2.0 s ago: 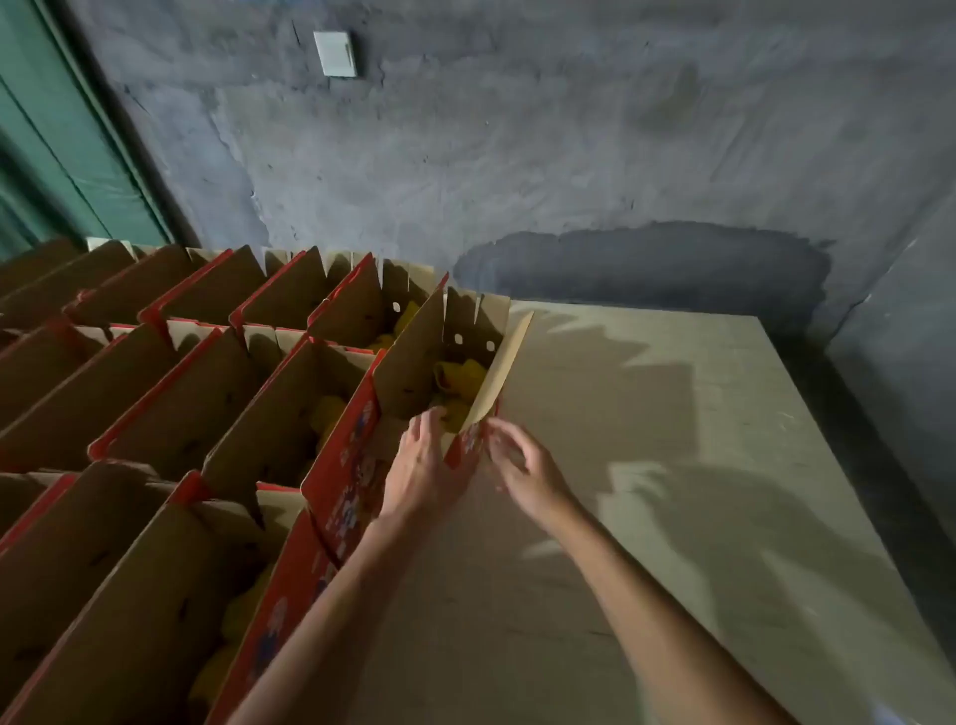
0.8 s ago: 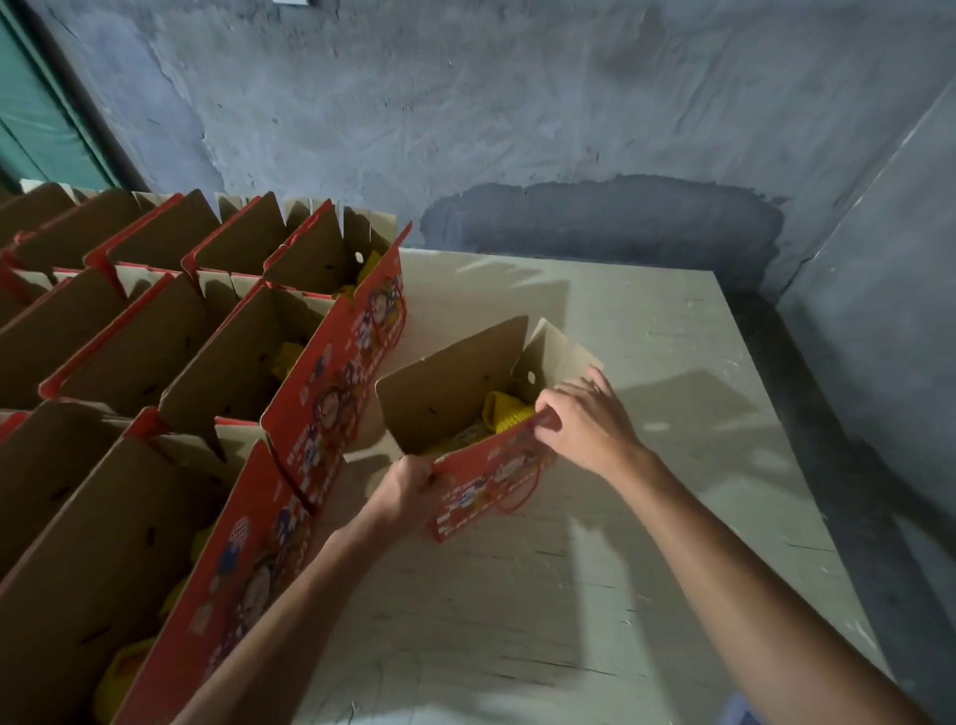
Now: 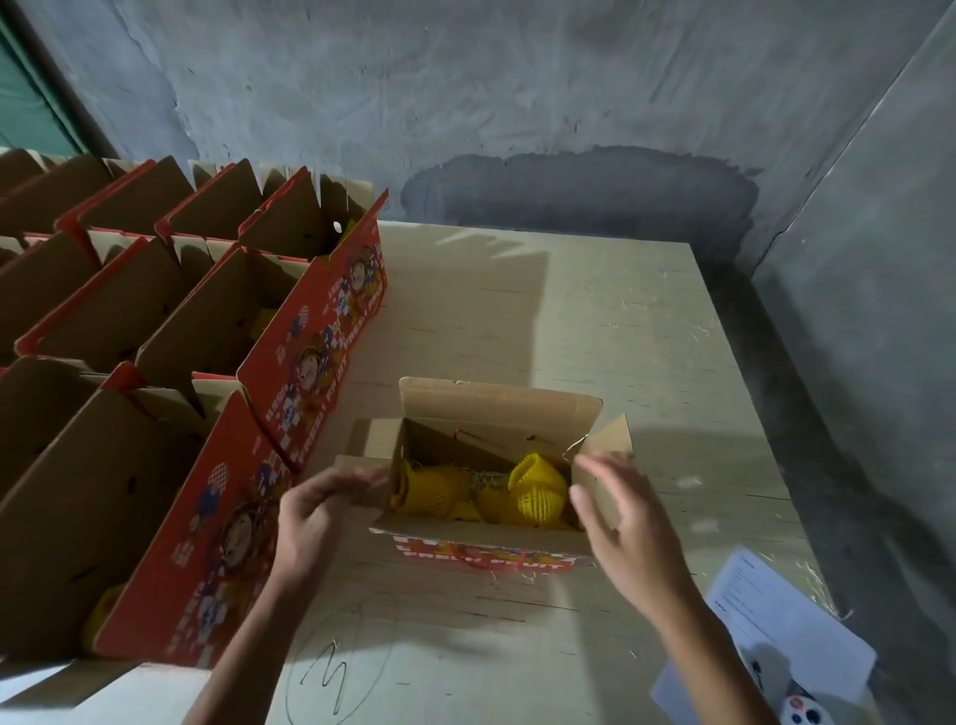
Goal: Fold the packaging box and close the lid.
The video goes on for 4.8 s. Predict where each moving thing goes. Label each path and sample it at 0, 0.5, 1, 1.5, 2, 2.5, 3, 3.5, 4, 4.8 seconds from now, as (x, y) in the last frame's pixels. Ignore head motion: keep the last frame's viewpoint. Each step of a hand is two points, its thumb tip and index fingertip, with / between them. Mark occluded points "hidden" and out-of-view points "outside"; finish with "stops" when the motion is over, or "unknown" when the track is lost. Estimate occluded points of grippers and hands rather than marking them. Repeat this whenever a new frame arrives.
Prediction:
left hand: (351, 490)/(379, 478) (347, 436)/(339, 411) (404, 474)/(435, 430) (419, 472)/(426, 454) (403, 500)/(422, 497) (419, 569)/(420, 491) (421, 438)/(429, 443) (433, 439)/(382, 384) (455, 442)/(421, 413) (382, 389)/(419, 422)
right hand: (576, 491)/(579, 459) (617, 449)/(591, 430) (567, 447)/(545, 438) (557, 492)/(560, 478) (556, 547)/(553, 513) (579, 565)/(557, 518) (564, 470)/(559, 463) (556, 471)/(607, 392) (565, 459)/(576, 433) (583, 419)/(576, 442)

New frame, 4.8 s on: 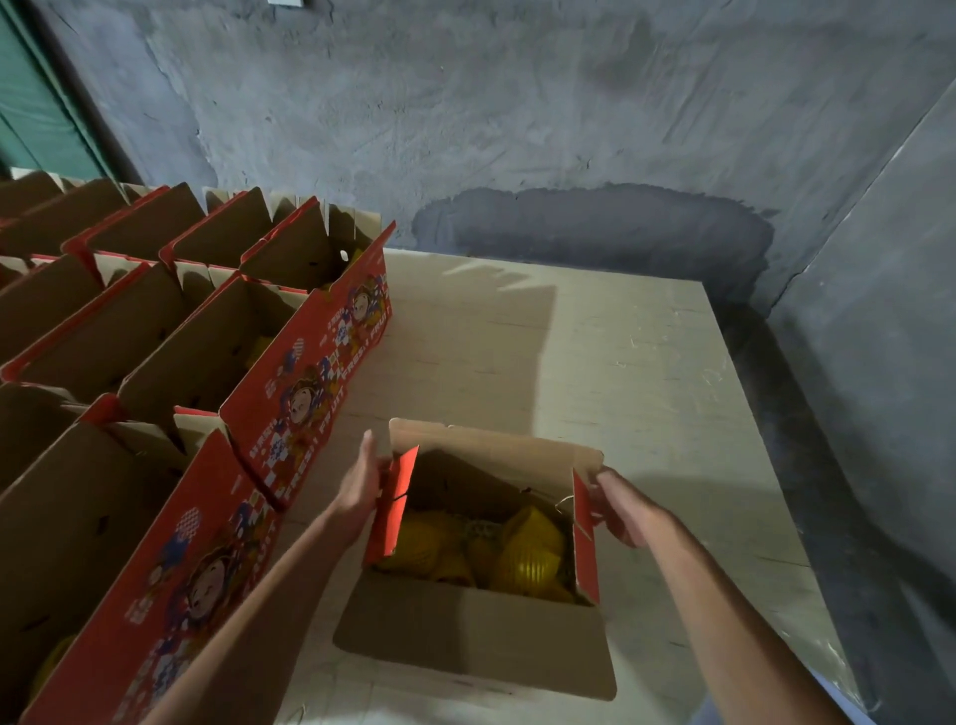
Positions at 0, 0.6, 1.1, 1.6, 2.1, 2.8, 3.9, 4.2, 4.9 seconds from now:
red cardboard fruit box: (484, 535) (485, 543) (485, 549) (483, 544) (484, 545) (482, 560) (486, 549) stops

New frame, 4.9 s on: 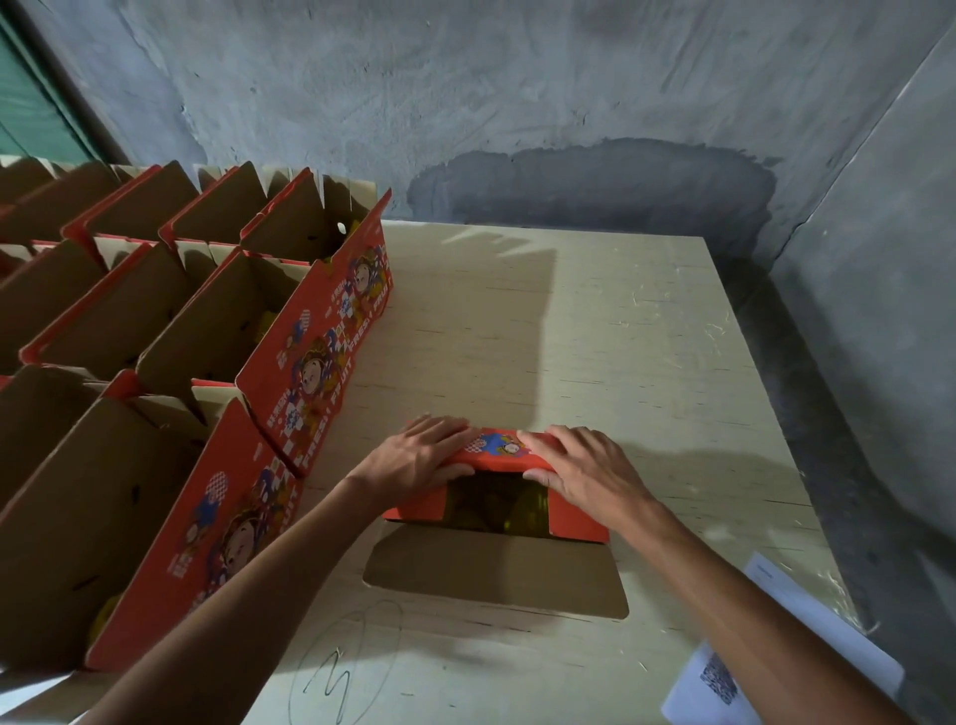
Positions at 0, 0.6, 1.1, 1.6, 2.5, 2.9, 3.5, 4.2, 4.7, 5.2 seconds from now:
left hand: (471, 466)/(476, 424) (449, 467)/(471, 430) (452, 468)/(454, 417) (424, 460)/(428, 418) (450, 460)/(435, 435) (458, 460)/(455, 424) (456, 471)/(449, 468) (399, 566)/(431, 477) (416, 509)/(417, 456) (438, 472)/(432, 435)
right hand: (529, 471)/(530, 431) (536, 476)/(531, 432) (537, 474)/(525, 428) (537, 475)/(529, 437) (567, 450)/(559, 423) (564, 455)/(567, 432) (564, 474)/(576, 475) (617, 519)/(573, 508) (627, 537)/(573, 503) (616, 457)/(607, 442)

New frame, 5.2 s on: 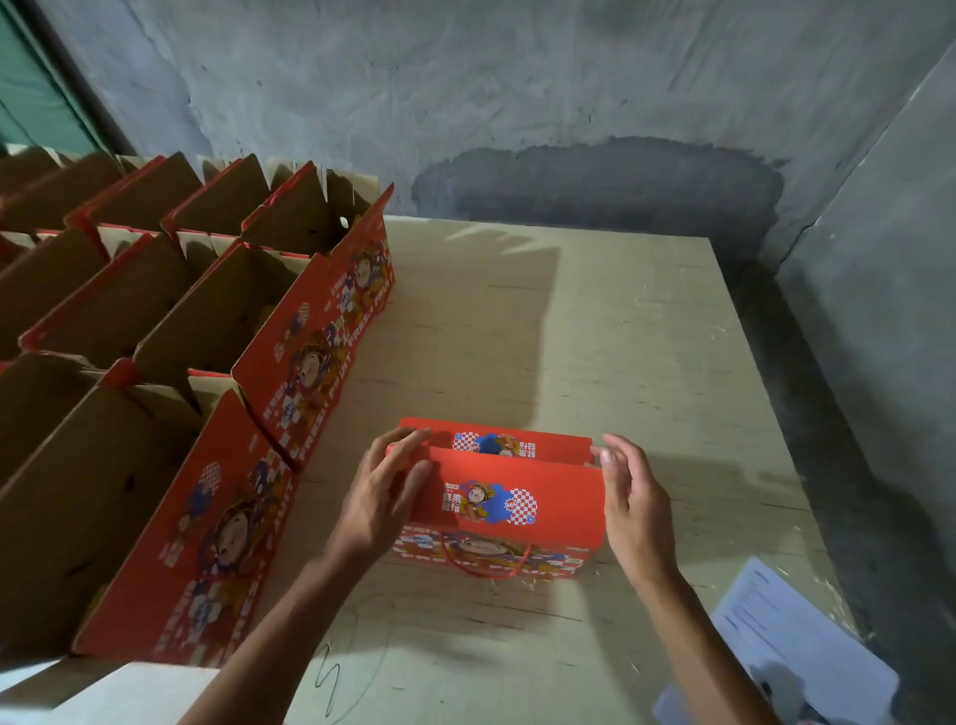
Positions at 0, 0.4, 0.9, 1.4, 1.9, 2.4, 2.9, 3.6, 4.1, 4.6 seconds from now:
left hand: (431, 467)/(426, 430) (449, 538)/(434, 433) (455, 531)/(453, 442) (466, 531)/(457, 458) (471, 534)/(460, 460) (465, 468)/(460, 466) (469, 467)/(455, 461) (418, 459)/(423, 456) (403, 455)/(417, 439) (399, 457)/(408, 435)
right hand: (610, 457)/(602, 441) (601, 463)/(587, 448) (518, 510)/(551, 451) (525, 490)/(545, 470) (530, 480)/(532, 476) (529, 474)/(530, 479) (510, 473)/(514, 476) (450, 466)/(451, 467) (418, 466)/(424, 458) (414, 463)/(419, 463)

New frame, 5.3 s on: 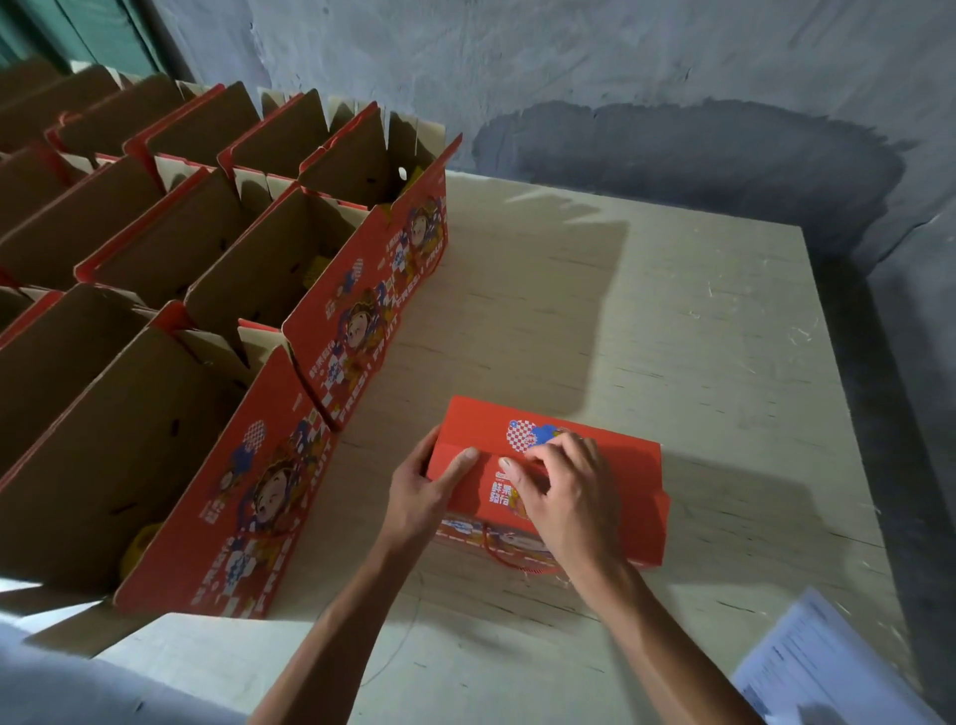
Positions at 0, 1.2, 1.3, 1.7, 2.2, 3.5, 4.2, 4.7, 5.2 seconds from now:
red cardboard fruit box: (547, 484) (549, 491) (547, 490) (543, 488) (546, 491) (550, 486) (538, 503) (551, 516) (608, 537)
left hand: (476, 447)/(466, 419) (535, 468)/(522, 461) (536, 468)/(520, 467) (547, 466)/(521, 431) (527, 462)/(471, 418) (510, 399)/(455, 391) (497, 442)/(485, 477) (515, 440)/(508, 488) (621, 313)/(636, 366)
right hand: (514, 458)/(536, 462) (625, 481)/(625, 494) (625, 479)/(626, 492) (617, 484)/(619, 494) (621, 487)/(656, 464) (603, 521)/(663, 511) (592, 546)/(575, 565) (613, 477)/(605, 496) (671, 328)/(647, 369)

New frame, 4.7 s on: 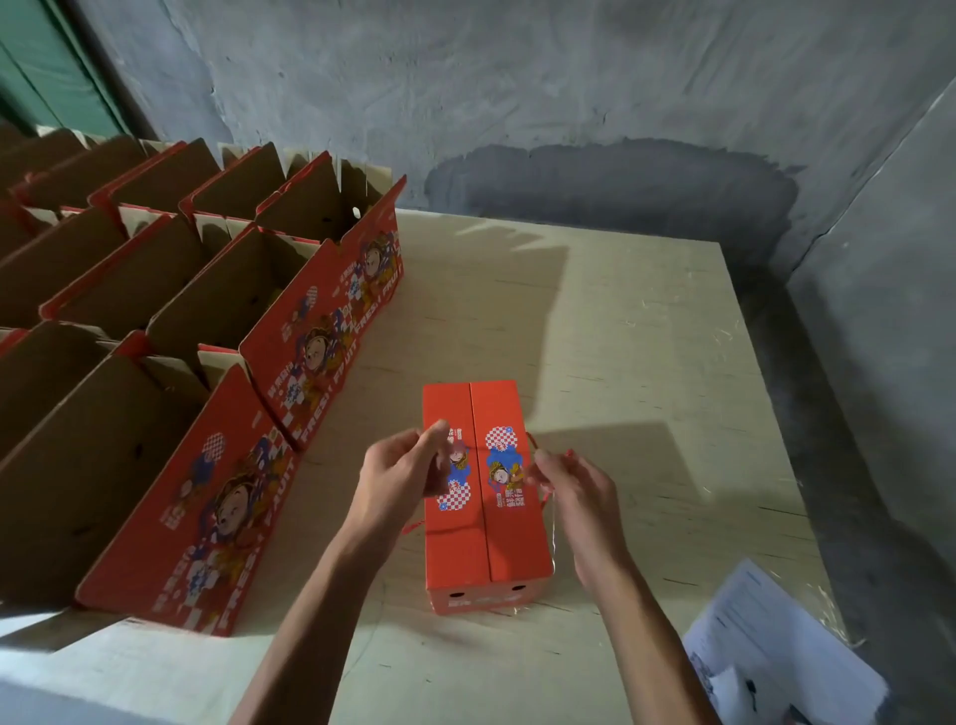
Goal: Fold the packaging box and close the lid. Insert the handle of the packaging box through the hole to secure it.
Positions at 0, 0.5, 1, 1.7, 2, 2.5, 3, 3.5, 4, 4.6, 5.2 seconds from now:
red cardboard fruit box: (484, 490) (508, 488) (567, 495) (597, 495) (586, 481) (616, 395) (709, 302) (742, 285) (755, 286) (742, 296) (742, 296)
left hand: (445, 423)/(444, 468) (504, 299)/(523, 342) (593, 382)/(601, 408) (624, 387)/(628, 411) (578, 360)/(575, 404) (606, 430)/(584, 386) (698, 353)/(677, 319) (735, 327)/(700, 300) (723, 299)/(715, 292) (546, 340)/(543, 357) (193, 441)/(175, 436)
right hand: (537, 453)/(534, 472) (541, 307)/(527, 341) (610, 397)/(595, 404) (597, 411)/(602, 404) (587, 376)/(581, 389) (649, 288)/(641, 295) (720, 222)/(717, 227) (769, 219)/(764, 226) (765, 245)/(763, 262) (551, 321)/(546, 326) (231, 425)/(231, 421)

